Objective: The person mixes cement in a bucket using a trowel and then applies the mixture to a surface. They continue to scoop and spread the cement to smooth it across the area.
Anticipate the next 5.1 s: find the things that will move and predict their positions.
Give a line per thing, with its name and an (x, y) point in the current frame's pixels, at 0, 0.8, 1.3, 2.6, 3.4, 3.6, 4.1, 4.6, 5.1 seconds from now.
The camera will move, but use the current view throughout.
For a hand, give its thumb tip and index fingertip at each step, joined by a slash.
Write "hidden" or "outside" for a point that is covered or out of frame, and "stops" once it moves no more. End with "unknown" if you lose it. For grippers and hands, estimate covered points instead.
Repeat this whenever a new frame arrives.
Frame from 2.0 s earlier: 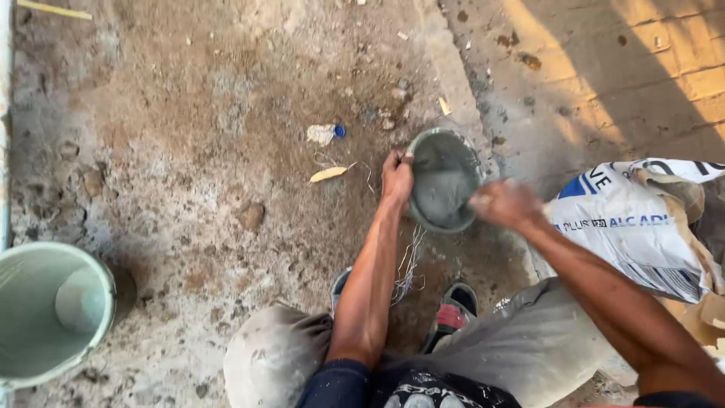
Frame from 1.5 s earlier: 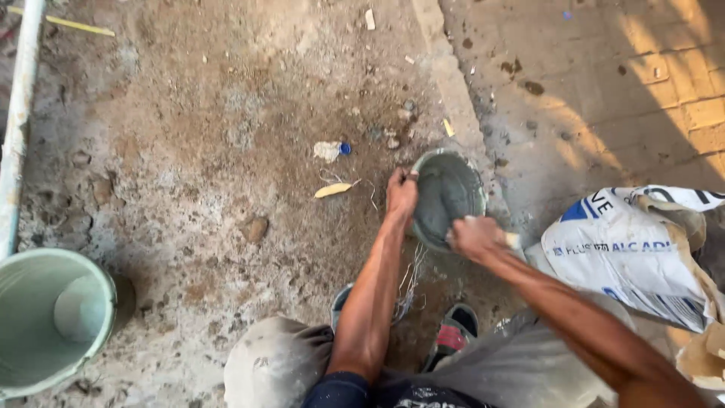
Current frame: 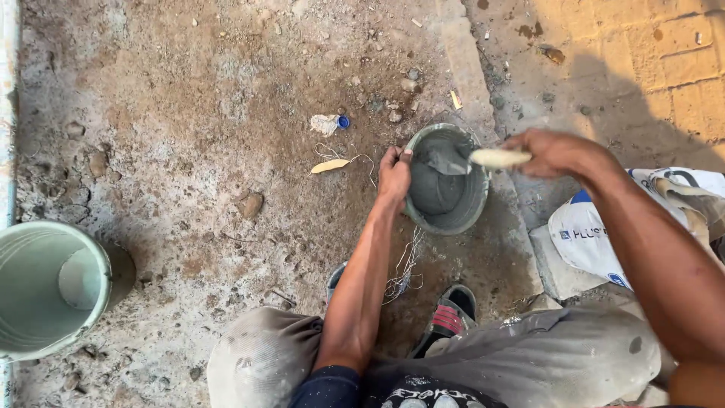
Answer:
trowel with wooden handle: (473, 160) (471, 187) (495, 196) (471, 179) (474, 177) (450, 186) (455, 183) (482, 165) (462, 189)
left hand: (408, 150)/(412, 152) (409, 152)/(409, 158) (405, 151)/(405, 161) (399, 148)/(399, 157) (411, 155)/(407, 159) stops
right hand: (510, 175)/(502, 156) (495, 151)/(500, 154) (509, 176)/(510, 179) (486, 173)/(495, 175) (491, 164)/(494, 167) (459, 174)/(465, 176) (461, 166)/(463, 168) (501, 153)/(501, 161) (486, 172)/(491, 166)

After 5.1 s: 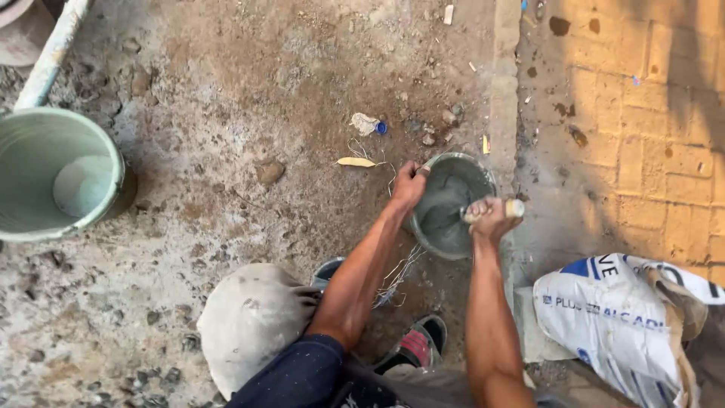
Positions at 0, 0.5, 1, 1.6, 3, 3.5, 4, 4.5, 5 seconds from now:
trowel with wooden handle: (471, 215) (505, 214) (485, 189) (455, 206) (485, 184) (494, 231) (454, 210) (451, 197) (492, 208)
left hand: (429, 167)/(424, 175) (429, 167)/(424, 174) (432, 170)/(426, 176) (426, 165)/(425, 173) (443, 169)/(445, 173) (448, 167)/(448, 175) (431, 159)/(432, 165) (431, 160)/(430, 168) (436, 160)/(436, 167)
right hand: (498, 206)/(504, 202) (519, 207)/(525, 211) (492, 192)/(498, 193) (464, 204)/(470, 206) (494, 189)/(498, 179) (491, 233)/(490, 238) (461, 218)/(460, 217) (464, 214)/(464, 194) (493, 221)/(490, 208)

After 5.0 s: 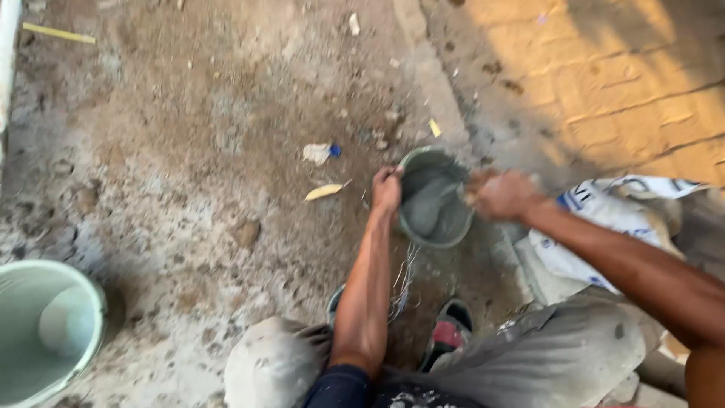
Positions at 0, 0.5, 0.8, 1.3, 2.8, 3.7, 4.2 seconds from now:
trowel with wooden handle: (467, 193) (454, 196) (456, 161) (476, 185) (449, 217) (459, 210) (465, 177)
right hand: (473, 204)/(466, 193) (455, 210)/(456, 198) (474, 180)/(457, 165) (463, 197)/(471, 201) (454, 224)/(463, 224) (469, 229)/(461, 216) (481, 176)/(463, 164)

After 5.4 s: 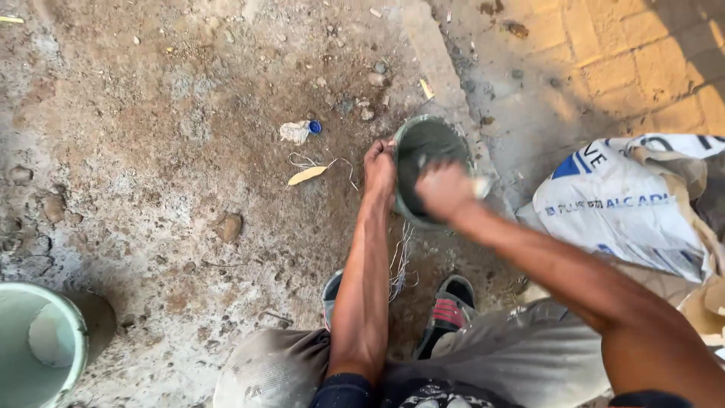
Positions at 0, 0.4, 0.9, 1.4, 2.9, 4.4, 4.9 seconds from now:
small bucket of cement: (432, 171) (429, 174) (427, 175) (427, 168) (428, 179) (406, 175) (405, 171)
trowel with wooden handle: (433, 173) (439, 189) (460, 195) (455, 124) (460, 211) (443, 220) (460, 218)
left hand: (389, 144)/(392, 149) (386, 142)/(391, 151) (386, 145)/(390, 155) (388, 147)/(394, 152) (395, 148)/(397, 153) (359, 149)/(366, 148) (345, 146)/(353, 144)
right hand: (447, 182)/(451, 174) (449, 190)/(453, 191) (460, 200)/(471, 200) (455, 158)/(459, 155) (456, 204)/(465, 212) (472, 241)/(477, 228) (468, 243)/(468, 241)

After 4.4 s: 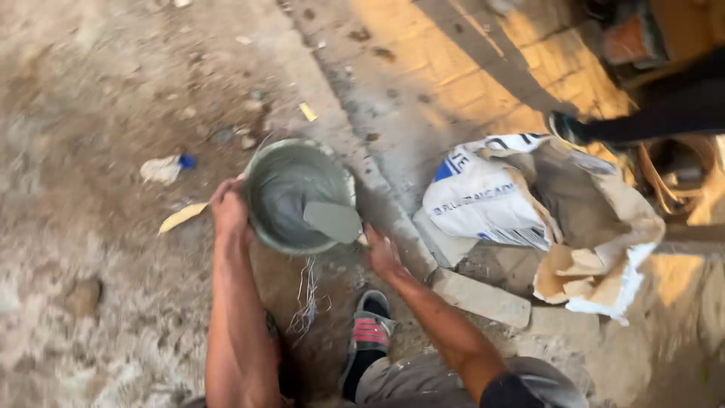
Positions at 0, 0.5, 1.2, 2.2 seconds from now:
small bucket of cement: (299, 196) (297, 192) (302, 182) (302, 182)
trowel with wooden handle: (353, 231) (358, 227) (423, 239) (359, 213)
left hand: (242, 180)/(250, 178) (227, 180)/(235, 176) (227, 166)/(235, 168) (309, 120)/(259, 99)
right hand: (384, 245)/(386, 232) (369, 250)/(370, 248) (407, 259)/(410, 260) (367, 231)/(373, 216)

